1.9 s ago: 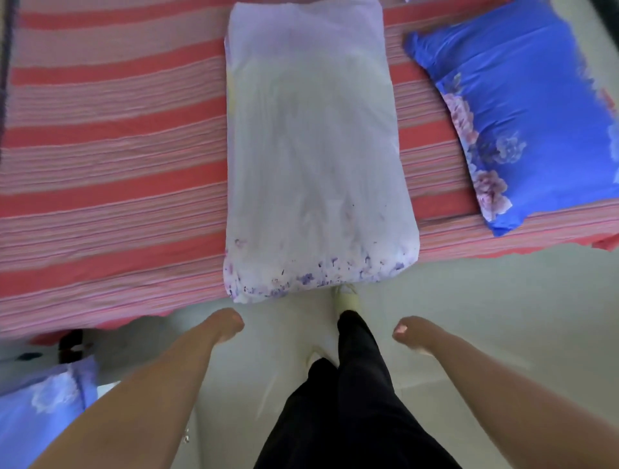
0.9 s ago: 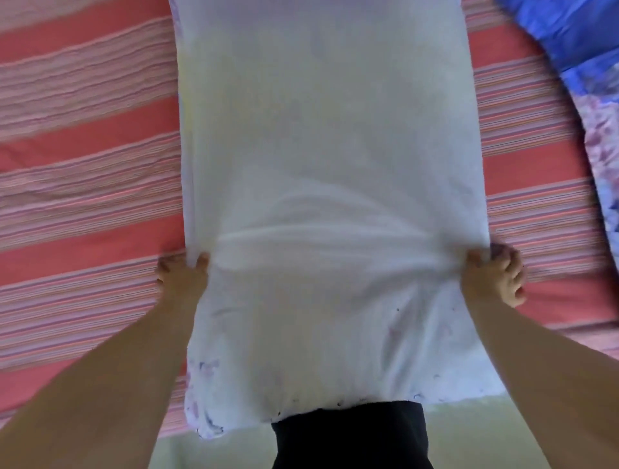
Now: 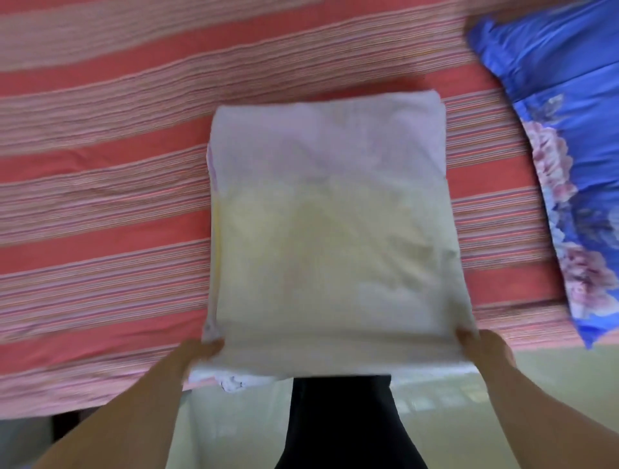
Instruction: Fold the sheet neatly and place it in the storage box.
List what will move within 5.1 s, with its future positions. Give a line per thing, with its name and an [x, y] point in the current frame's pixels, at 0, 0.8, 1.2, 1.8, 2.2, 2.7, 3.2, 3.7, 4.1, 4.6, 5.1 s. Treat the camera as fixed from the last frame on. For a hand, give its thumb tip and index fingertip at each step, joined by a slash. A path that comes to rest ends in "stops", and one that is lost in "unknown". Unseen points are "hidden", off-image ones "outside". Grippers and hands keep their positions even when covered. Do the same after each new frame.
white and lilac floral sheet: [334, 247] [327, 251] [332, 243] [332, 239] [339, 240] [340, 238] [338, 231] [336, 228] [349, 234] [361, 234] [359, 230]
left hand: [225, 340]/[215, 351] [271, 162]/[239, 127] [247, 188]/[252, 162] [271, 175]/[276, 162] [254, 166]/[241, 157] [249, 137]/[245, 161] [241, 132]/[239, 136] [223, 138]/[212, 133] [358, 148]/[360, 135] [390, 164]/[370, 137] [331, 139]/[329, 137]
right hand: [461, 322]/[472, 339] [330, 170]/[325, 139] [335, 167]/[324, 156] [320, 159]/[325, 168] [377, 162]/[382, 167] [411, 149]/[414, 146] [419, 135]/[417, 126] [435, 120]/[438, 116] [418, 118]/[424, 118] [423, 143]/[409, 126] [428, 119]/[426, 121]

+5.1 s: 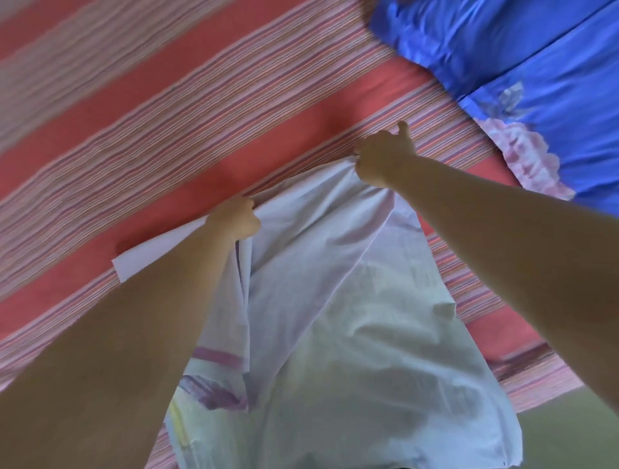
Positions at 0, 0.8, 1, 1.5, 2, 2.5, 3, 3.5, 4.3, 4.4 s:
white and lilac floral sheet: [324, 329] [333, 321] [341, 317] [338, 313] [333, 318] [299, 334] [293, 338] [282, 340] [294, 326] [302, 323]
left hand: [251, 217]/[249, 210] [345, 159]/[342, 158] [350, 145]/[346, 152] [378, 146]/[375, 145] [319, 261]/[298, 226] [172, 239]/[156, 214] [231, 324]/[228, 317] [105, 285]/[109, 285] [216, 261]/[190, 220] [229, 266]/[200, 216]
right hand: [360, 156]/[359, 153] [392, 186]/[395, 200] [408, 178]/[407, 200] [390, 174]/[403, 151] [355, 185]/[341, 139] [322, 200]/[330, 163] [292, 250]/[293, 256] [253, 208]/[258, 197] [312, 193]/[320, 163] [331, 176]/[344, 146]

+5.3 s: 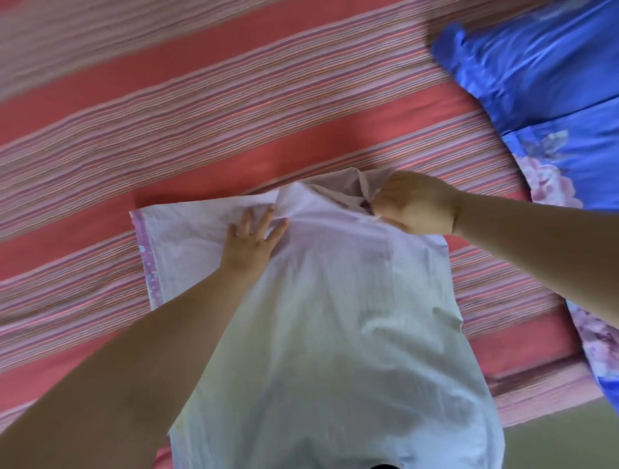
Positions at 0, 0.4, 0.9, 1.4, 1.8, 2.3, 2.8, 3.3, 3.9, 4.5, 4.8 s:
white and lilac floral sheet: [324, 329] [329, 320] [325, 319] [316, 326] [323, 340] [330, 387] [333, 407] outside outside outside outside
left hand: [261, 256]/[280, 225] [263, 243]/[287, 210] [307, 253]/[293, 208] [223, 341]/[168, 346] [223, 454]/[188, 458] outside outside outside outside outside outside
right hand: [381, 213]/[382, 214] [403, 163]/[404, 154] [339, 214]/[339, 186] [429, 286]/[446, 281] [458, 381]/[471, 382] [505, 461]/[500, 466] outside/[459, 453] outside outside outside outside

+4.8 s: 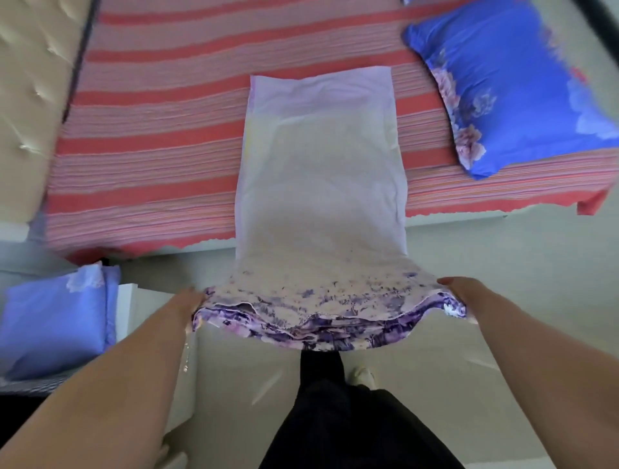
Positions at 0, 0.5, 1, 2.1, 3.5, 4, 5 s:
white and lilac floral sheet: [322, 213] [318, 144] [313, 96] [317, 119] [322, 132] [321, 138] [316, 111]
left hand: [209, 298]/[206, 297] [200, 150]/[207, 147] [213, 71]/[216, 70] [303, 106]/[296, 90] [243, 181]/[237, 195] [275, 210]/[286, 183] [290, 167]/[286, 154]
right hand: [436, 292]/[433, 290] [422, 149]/[424, 142] [410, 62]/[408, 56] [329, 105]/[327, 87] [397, 177]/[406, 184] [339, 213]/[340, 182] [361, 136]/[358, 144]

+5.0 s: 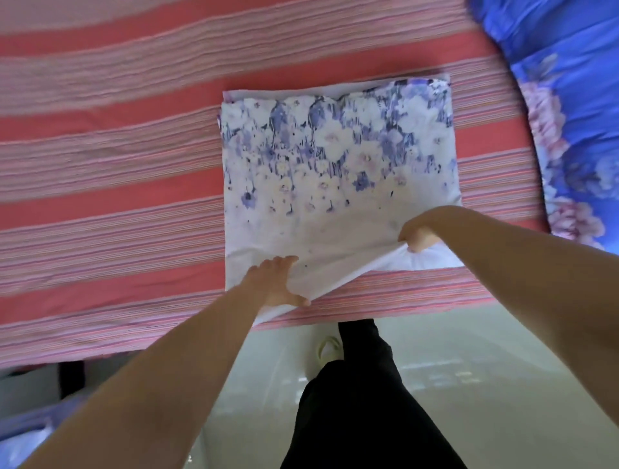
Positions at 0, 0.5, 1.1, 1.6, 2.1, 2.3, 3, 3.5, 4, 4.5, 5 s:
white and lilac floral sheet: [339, 189] [337, 157] [337, 148] [336, 129] [335, 134] [338, 137] [354, 129] [349, 132] [381, 111] [388, 124] [386, 126]
left hand: [305, 302]/[293, 259] [323, 225]/[300, 216] [282, 202]/[276, 205] [256, 99]/[255, 98] [250, 80]/[246, 81] [284, 110]/[282, 90] [253, 142]/[219, 142] [252, 153]/[244, 153] [371, 148]/[355, 123] [367, 181]/[362, 161] [338, 163]/[311, 151]
right hand: [414, 241]/[405, 240] [396, 167]/[403, 173] [409, 147]/[387, 139] [421, 62]/[414, 62] [373, 91]/[379, 77] [361, 87]/[366, 87] [283, 130]/[292, 105] [299, 198]/[287, 180] [350, 110]/[360, 115] [353, 123]/[355, 91] [362, 152]/[361, 134]

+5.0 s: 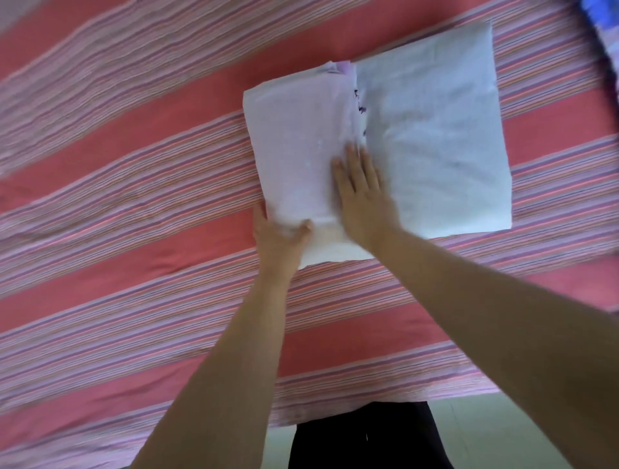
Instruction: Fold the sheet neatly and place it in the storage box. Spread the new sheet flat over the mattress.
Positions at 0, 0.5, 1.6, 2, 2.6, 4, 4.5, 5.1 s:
white and lilac floral sheet: [377, 150] [393, 143] [447, 132] [398, 208] [289, 349] outside outside outside
left hand: [312, 221]/[272, 203] [409, 219]/[353, 147] [469, 208]/[412, 186] [380, 271]/[373, 253] [221, 443]/[238, 414] outside outside outside
right hand: [346, 198]/[341, 165] [455, 99]/[429, 105] [486, 152]/[543, 127] [439, 234]/[431, 225] [303, 410]/[297, 396] outside outside outside

